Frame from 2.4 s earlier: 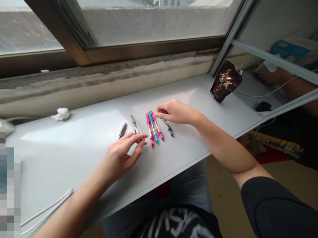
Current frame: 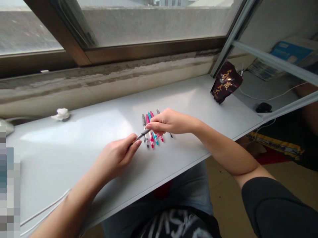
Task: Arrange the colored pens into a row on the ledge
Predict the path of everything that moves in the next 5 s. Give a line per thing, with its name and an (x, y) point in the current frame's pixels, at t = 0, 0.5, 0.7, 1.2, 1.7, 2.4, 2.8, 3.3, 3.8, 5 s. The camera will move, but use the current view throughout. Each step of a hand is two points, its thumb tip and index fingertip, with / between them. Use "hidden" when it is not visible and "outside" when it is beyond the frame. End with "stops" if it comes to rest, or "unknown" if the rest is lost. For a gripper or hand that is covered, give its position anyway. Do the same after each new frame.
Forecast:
gray gel pen: (139, 138) (143, 136) (140, 134) (137, 132) (139, 128) (141, 134) (141, 135) (140, 134) (141, 136) (142, 137)
left hand: (139, 142)/(133, 151) (141, 142)/(136, 150) (139, 141)/(136, 147) (137, 136)/(138, 141) (137, 136)/(139, 138) (140, 139)/(138, 144) (141, 139)/(140, 143) (142, 139)/(141, 145) (141, 140)/(144, 138) (154, 162)/(156, 151)
right hand: (145, 129)/(158, 134) (150, 134)/(147, 122) (145, 115)/(158, 130) (148, 121)/(150, 118) (150, 114)/(151, 107) (146, 121)/(158, 127) (148, 125)/(153, 125) (147, 128)/(153, 126) (144, 125)/(166, 131) (144, 127)/(152, 130)

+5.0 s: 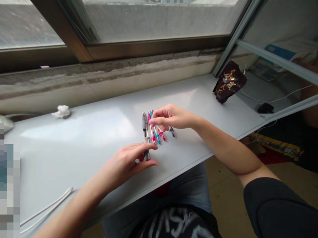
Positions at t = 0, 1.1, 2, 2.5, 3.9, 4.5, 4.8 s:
gray gel pen: (146, 136) (140, 135) (125, 131) (127, 131) (134, 135) (139, 133) (138, 135)
pink gel pen: (160, 130) (160, 130) (160, 130) (160, 130) (160, 130) (154, 126) (149, 126)
gray gel pen: (171, 130) (171, 130) (171, 130) (171, 130) (168, 123) (162, 127) (160, 129)
left hand: (156, 161)/(158, 150) (150, 149)/(141, 158) (142, 147)/(145, 153) (142, 148)/(149, 152) (146, 155)/(152, 161) (144, 149)/(146, 154) (143, 151)/(150, 148)
right hand: (147, 126)/(155, 128) (156, 115)/(161, 118) (156, 115)/(162, 119) (157, 116)/(162, 119) (159, 117)/(164, 118) (156, 124)/(162, 126) (155, 126)/(159, 127)

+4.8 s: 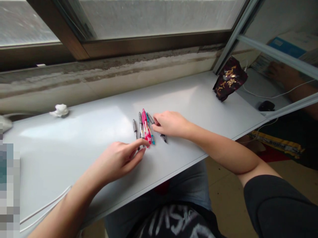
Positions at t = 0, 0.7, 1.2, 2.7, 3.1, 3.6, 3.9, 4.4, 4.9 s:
gray gel pen: (141, 128) (139, 119) (138, 118) (130, 133) (127, 127) (124, 120) (121, 121) (121, 121) (121, 124)
gray gel pen: (136, 134) (128, 124) (129, 124) hidden hidden (118, 124) stops
pink gel pen: (146, 130) (142, 118) (142, 118) (134, 134) (133, 131) (131, 120) (128, 120) (125, 119) (124, 124)
turquoise gel pen: (150, 128) (145, 128) (146, 131) (150, 134) (138, 131) (139, 137) (138, 137) (136, 138) (132, 131)
pink gel pen: (147, 126) (143, 117) (144, 120) (138, 133) (136, 126) (135, 117) (131, 117) (129, 118) (128, 123)
gray gel pen: (158, 128) (159, 121) (159, 116) (157, 121) (149, 126) (155, 120) (156, 124) (155, 123) (153, 122)
left hand: (142, 151)/(148, 148) (149, 142)/(152, 131) (150, 150)/(152, 134) (131, 129)/(130, 122) (142, 137)/(144, 127) (146, 136)/(143, 125) (148, 137)/(138, 121) (147, 137)/(139, 122) (147, 137)/(144, 125)
right hand: (154, 126)/(157, 126) (157, 126)/(153, 118) (152, 118)/(156, 116) (140, 115)/(154, 121) (134, 116)/(146, 123) (140, 104)/(152, 118) (139, 115)/(154, 120) (140, 112)/(153, 120) (139, 108)/(154, 116)

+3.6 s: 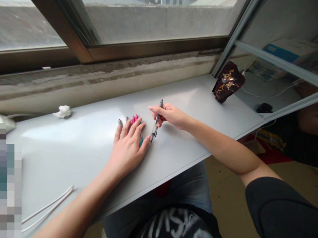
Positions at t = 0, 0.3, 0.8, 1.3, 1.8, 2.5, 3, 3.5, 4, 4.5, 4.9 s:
pink gel pen: (133, 121) (130, 121) (127, 120) (127, 124) stops
turquoise gel pen: (141, 137) (140, 138) (138, 138) (135, 131) stops
pink gel pen: (137, 118) (133, 118) (131, 119) (130, 123) stops
gray gel pen: (157, 121) (158, 125) (157, 124) (156, 122) (150, 127) (153, 127) (145, 125) (142, 125) (149, 120) (144, 127) (144, 129)
left hand: (148, 136)/(144, 126) (149, 137)/(140, 122) (148, 138)/(141, 123) (149, 137)/(146, 126) (146, 137)/(147, 132) (142, 137)/(146, 147) (137, 132)/(141, 135) (137, 132)/(141, 134) (142, 137)/(146, 139) (141, 136)/(144, 138) (141, 135)/(143, 137)
right hand: (142, 105)/(154, 119) (141, 116)/(155, 121) (142, 113)/(154, 121) (142, 109)/(156, 116) (141, 114)/(159, 126) (152, 135)/(163, 125) (150, 114)/(159, 116) (152, 118)/(156, 114) (158, 100)/(158, 96) (151, 118)/(153, 114) (154, 115)/(160, 118)

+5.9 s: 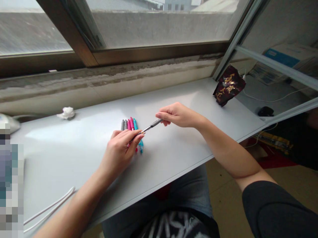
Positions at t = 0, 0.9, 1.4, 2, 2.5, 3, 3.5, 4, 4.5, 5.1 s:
gray gel pen: (146, 130) (153, 135) (153, 135) (153, 133) (154, 132) (150, 130) (151, 131) (150, 130) (160, 127) (163, 130)
left hand: (142, 136)/(144, 134) (159, 157)/(160, 153) (160, 155)/(159, 154) (160, 152)/(158, 148) (160, 152)/(159, 146) (159, 150)/(155, 148) (159, 151)/(155, 149) (158, 150)/(154, 149) (149, 141)/(138, 144) (141, 139)/(135, 148)
right hand: (154, 118)/(165, 126) (146, 125)/(161, 126) (146, 124)/(159, 126) (147, 121)/(159, 125) (149, 119)/(159, 125) (143, 128)/(155, 130) (144, 129)/(155, 131) (144, 129)/(157, 131) (158, 123)/(165, 126) (157, 127)/(166, 130)

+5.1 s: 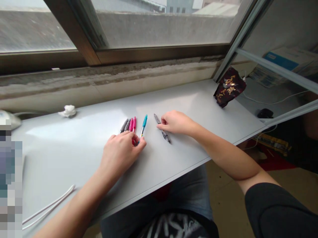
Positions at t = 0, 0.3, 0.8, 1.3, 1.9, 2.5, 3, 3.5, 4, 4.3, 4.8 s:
turquoise gel pen: (142, 132) (142, 127) (152, 129) (155, 129) (145, 123) (150, 118) (147, 123) (145, 127) (144, 127) (145, 127) (151, 134)
left hand: (142, 138)/(135, 147) (139, 134)/(137, 144) (140, 134)/(141, 137) (138, 137)/(140, 148) (134, 133)/(137, 138) (140, 135)/(141, 133) (140, 136)/(142, 134) (140, 135)/(142, 134) (139, 135)/(141, 134) (140, 135)/(141, 133) (157, 156)/(157, 155)
right hand: (158, 126)/(166, 129) (149, 121)/(159, 124) (147, 125)/(169, 129) (154, 136)/(166, 131) (155, 120)/(157, 113) (159, 107)/(165, 97) (158, 111)/(159, 106) (157, 117)/(161, 116) (156, 109)/(164, 117) (154, 114)/(170, 124) (150, 117)/(161, 123)

